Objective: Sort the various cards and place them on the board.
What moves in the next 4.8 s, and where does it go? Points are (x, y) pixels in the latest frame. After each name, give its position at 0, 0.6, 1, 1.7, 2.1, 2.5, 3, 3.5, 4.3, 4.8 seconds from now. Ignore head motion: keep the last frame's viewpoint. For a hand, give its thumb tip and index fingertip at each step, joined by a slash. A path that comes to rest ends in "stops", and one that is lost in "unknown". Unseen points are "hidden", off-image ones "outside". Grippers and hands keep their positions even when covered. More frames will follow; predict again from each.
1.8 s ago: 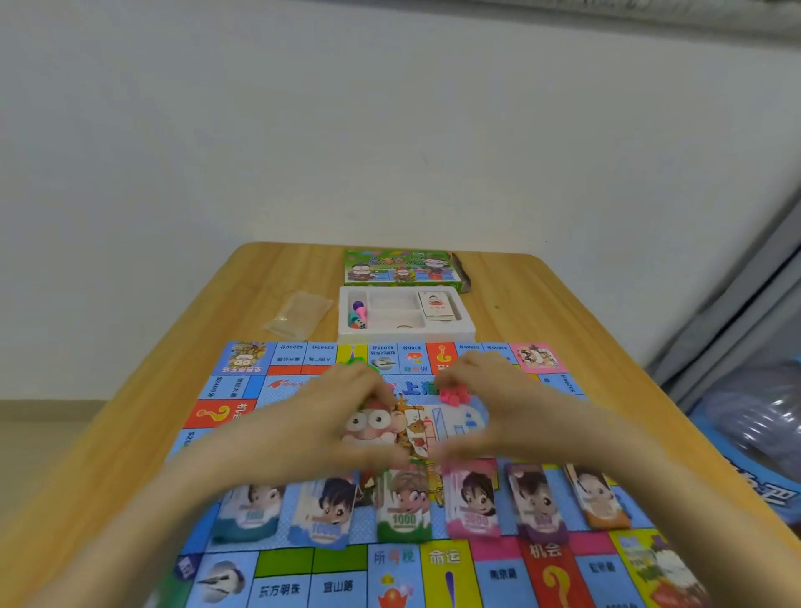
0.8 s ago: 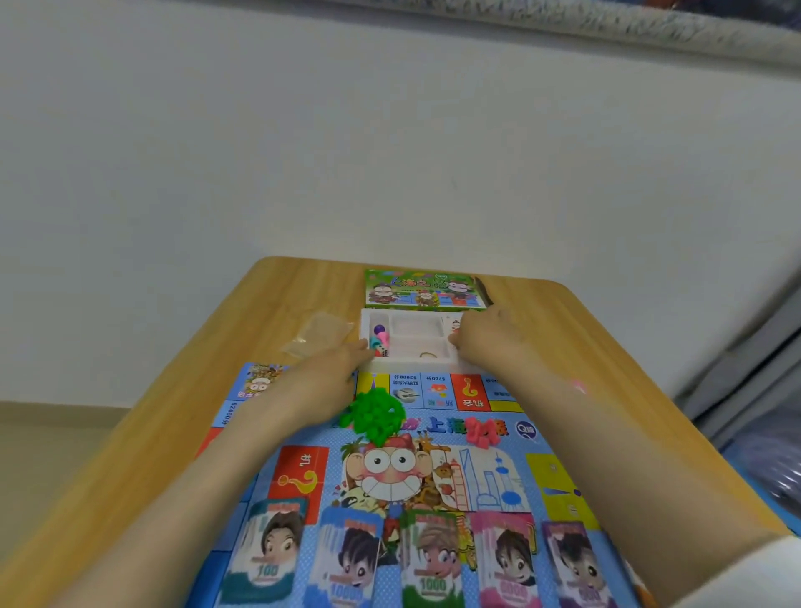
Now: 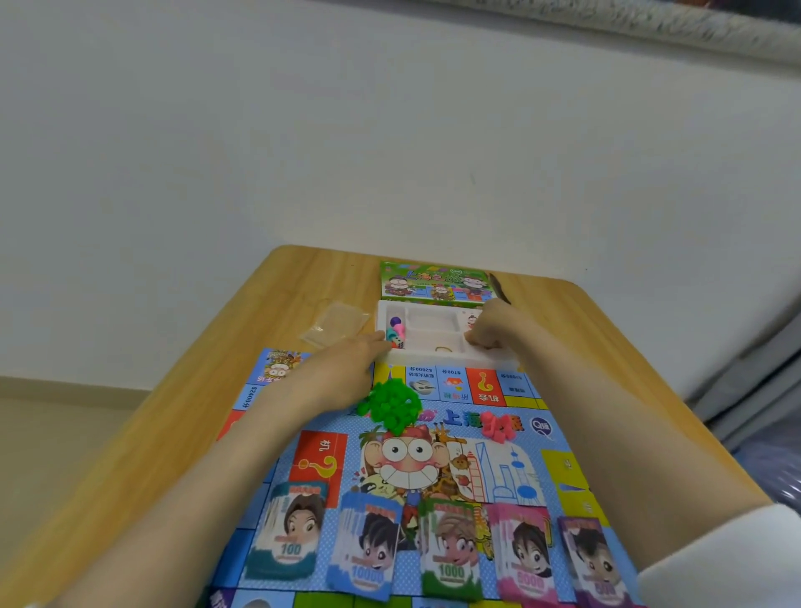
deck of white and yellow game cards: (474, 322) (467, 320) (490, 299) (401, 361) (394, 402) (364, 378) (322, 368) stops
stack of teal 100 banknotes: (289, 530) (289, 530) (289, 530) (289, 530) (289, 530) (289, 530) (289, 530) (281, 553) (282, 560) (282, 560)
stack of blue 10000 banknotes: (365, 545) (365, 545) (365, 545) (365, 545) (365, 545) (365, 545) (365, 545) (366, 547) (367, 550) (373, 589)
left hand: (363, 365)/(396, 334) (364, 367)/(396, 335) (371, 364)/(382, 352) (396, 298)/(430, 346) (418, 339)/(446, 365) (378, 325)/(402, 364) (353, 343)/(355, 359) (352, 342)/(351, 359) stops
right hand: (477, 327)/(488, 322) (465, 321)/(485, 328) (476, 314)/(481, 307) (396, 431)/(444, 376) (381, 432)/(376, 358) (342, 426)/(384, 341) (314, 478)/(294, 440) (310, 512)/(279, 480) (400, 476)/(361, 476) (441, 473)/(396, 472)

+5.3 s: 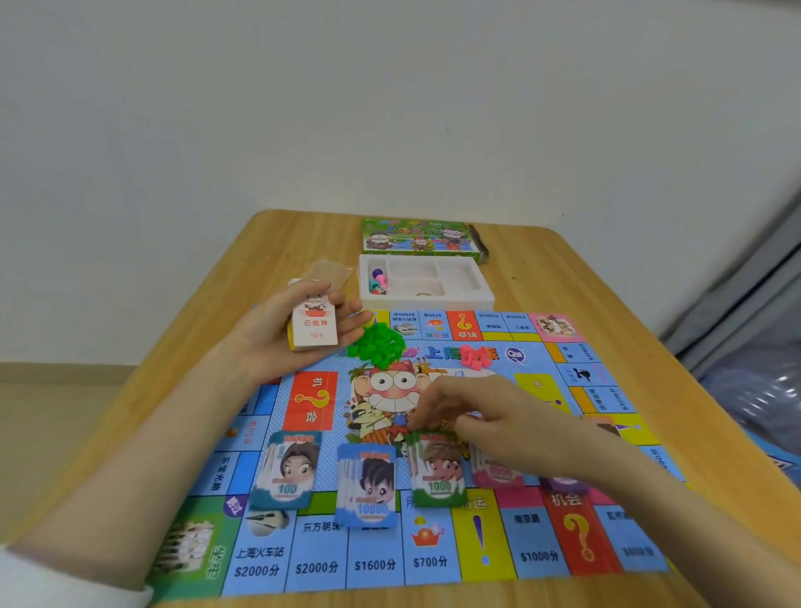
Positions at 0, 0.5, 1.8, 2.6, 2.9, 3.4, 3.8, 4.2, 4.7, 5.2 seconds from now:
deck of white and yellow game cards: (313, 317) (309, 315) (325, 322) (366, 309) (424, 311) (404, 331) (393, 321) (401, 330) (405, 337) (403, 346)
white property card: hidden hidden hidden hidden hidden (455, 321) (498, 306) (486, 395) stops
left hand: (339, 296)/(338, 303) (336, 291)/(333, 299) (348, 300)/(344, 305) (377, 275)/(399, 293) (453, 327)/(471, 301) (439, 339)/(441, 308) (419, 325)/(420, 300) (426, 336)/(431, 308) (430, 342)/(434, 318) (440, 349)/(443, 326)
right hand: (458, 418)/(414, 421) (526, 408)/(480, 409) (632, 407)/(593, 398) (600, 366)/(569, 362) (490, 308)/(475, 296) (440, 314)/(449, 320) (506, 294)/(511, 291) (485, 381)/(484, 362) (460, 318)/(476, 336) (440, 325)/(443, 333)

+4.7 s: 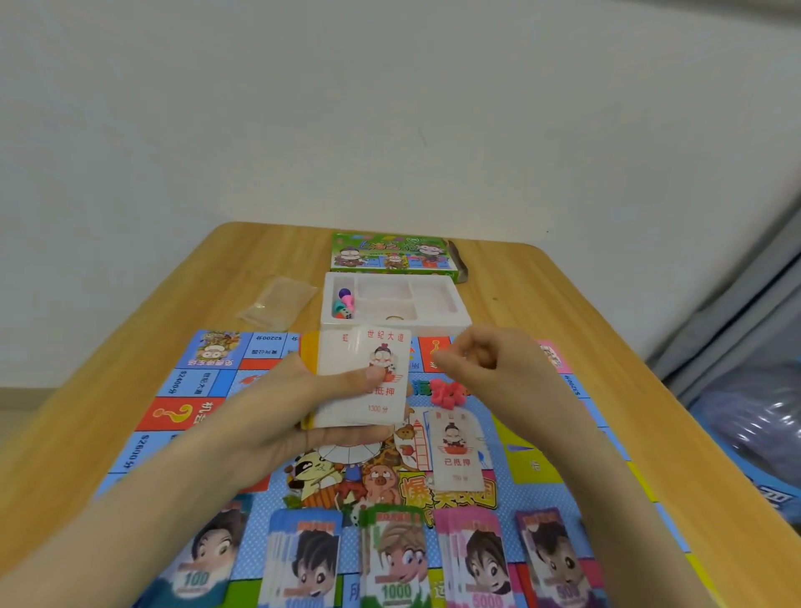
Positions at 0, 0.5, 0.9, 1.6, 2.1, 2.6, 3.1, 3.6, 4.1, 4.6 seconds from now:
white property card: hidden (398, 386) (456, 383) (453, 448) (454, 450) (454, 450) (454, 450) hidden hidden hidden
white property card: hidden hidden hidden hidden hidden (396, 391) (457, 429) (455, 441) (454, 450) (455, 454)
left hand: (386, 384)/(396, 351) (397, 393)/(406, 361) (386, 375)/(392, 352) (388, 378)/(393, 358) (394, 393)/(403, 363) (398, 388)/(409, 365) (373, 367)/(374, 345) (377, 375)/(391, 345) (378, 376)/(392, 344) (393, 398)/(408, 360)
right hand: (428, 350)/(445, 371) (402, 360)/(406, 369) (454, 352)/(447, 350) (443, 423)/(459, 410) (402, 346)/(406, 371) (404, 358)/(412, 360) (449, 398)/(453, 394) (436, 420)/(462, 407) (428, 424)/(442, 409) (383, 376)/(394, 372)

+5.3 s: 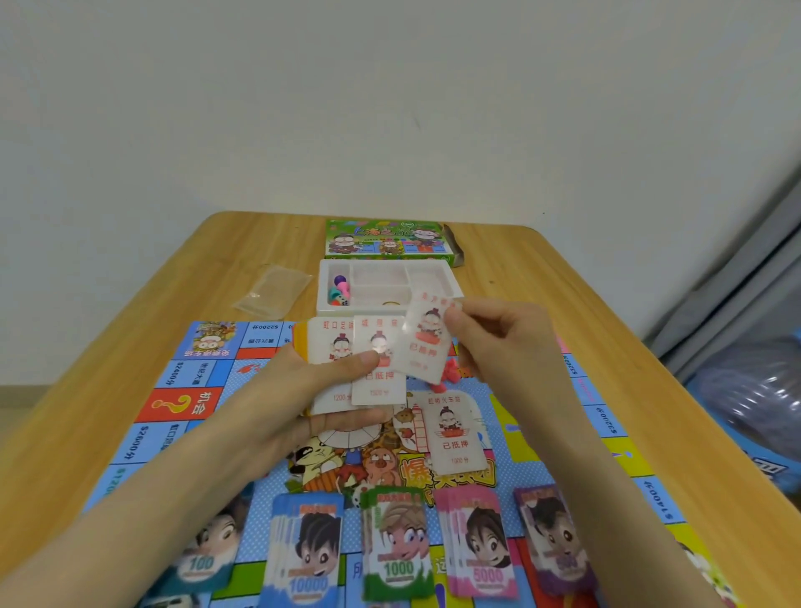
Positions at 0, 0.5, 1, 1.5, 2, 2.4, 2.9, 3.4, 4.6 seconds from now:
white property card: (427, 336) (454, 425) (456, 432) (456, 437) (456, 437) (456, 437) hidden hidden hidden
white property card: hidden hidden hidden (388, 372) (412, 372) (462, 420) (455, 429) (452, 436) (452, 436)
left hand: (380, 366)/(387, 339) (377, 364)/(382, 338) (380, 363)/(384, 339) (391, 376)/(398, 347) (386, 367)/(395, 346) (383, 360)/(390, 355) (383, 361)/(390, 358) (383, 384)/(403, 347) (379, 362)/(386, 341)
right hand: (446, 307)/(433, 330) (445, 391)/(453, 383) (441, 407)/(455, 391) (385, 356)/(401, 346) (415, 339)/(413, 333) (454, 386)/(453, 383) (444, 396)/(456, 392) (423, 352)/(444, 372) (455, 298)/(462, 305)

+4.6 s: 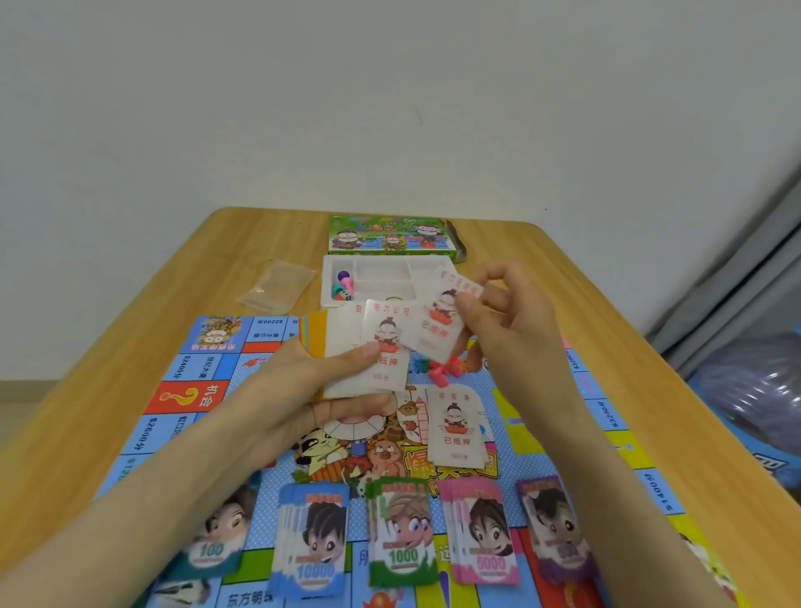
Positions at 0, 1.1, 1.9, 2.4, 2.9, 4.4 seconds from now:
white property card: (441, 316) (458, 424) (460, 426) (460, 426) hidden hidden
white property card: hidden hidden (418, 348) (462, 412) (457, 424) (461, 426)
right hand: (458, 293)/(466, 299) (434, 400)/(461, 388) (424, 323)/(412, 318) (452, 377)/(453, 377) (440, 395)/(458, 390) (405, 342)/(407, 328)

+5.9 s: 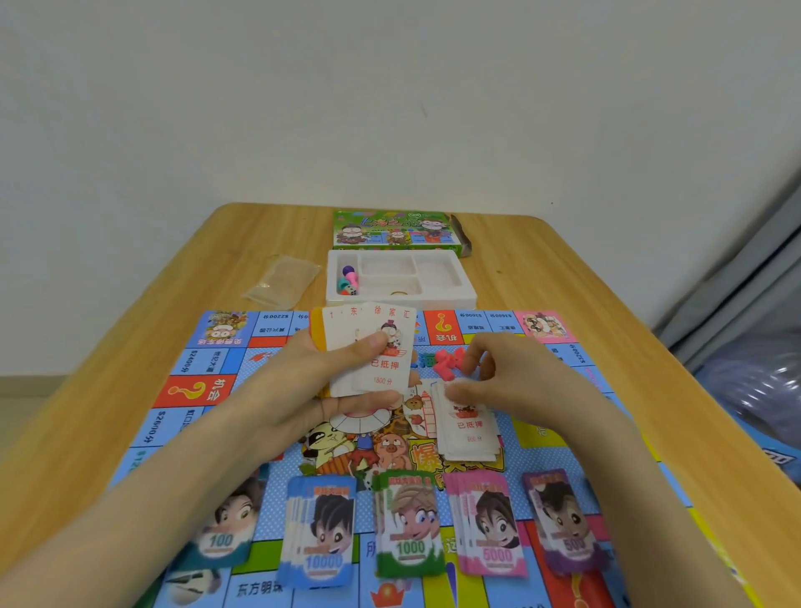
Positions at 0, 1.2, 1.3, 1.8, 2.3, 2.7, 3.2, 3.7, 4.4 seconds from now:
deck of white and yellow game cards: (365, 350) (357, 350) (354, 348) (354, 350) (356, 354) (360, 363) (368, 359) (360, 355) (354, 336)
white property card: hidden (432, 336) (445, 339) (465, 406) (466, 420) stops
white property card: hidden hidden hidden hidden hidden (393, 367) (410, 362) (414, 350) (467, 347)
left hand: (388, 343)/(397, 326) (392, 347)/(395, 321) (388, 344)/(392, 323) (385, 345)/(390, 325) (391, 349)/(395, 327) (403, 362)/(414, 339) (402, 363)/(413, 329) (398, 361)/(409, 325) (378, 336)/(375, 311)
right hand: (439, 384)/(461, 372) (439, 307)/(432, 304) (452, 308)/(450, 306) (448, 369)/(451, 368) (431, 336)/(449, 352) (394, 344)/(410, 349) (417, 337)/(423, 323) (431, 317)/(441, 319) (462, 309)/(461, 317)

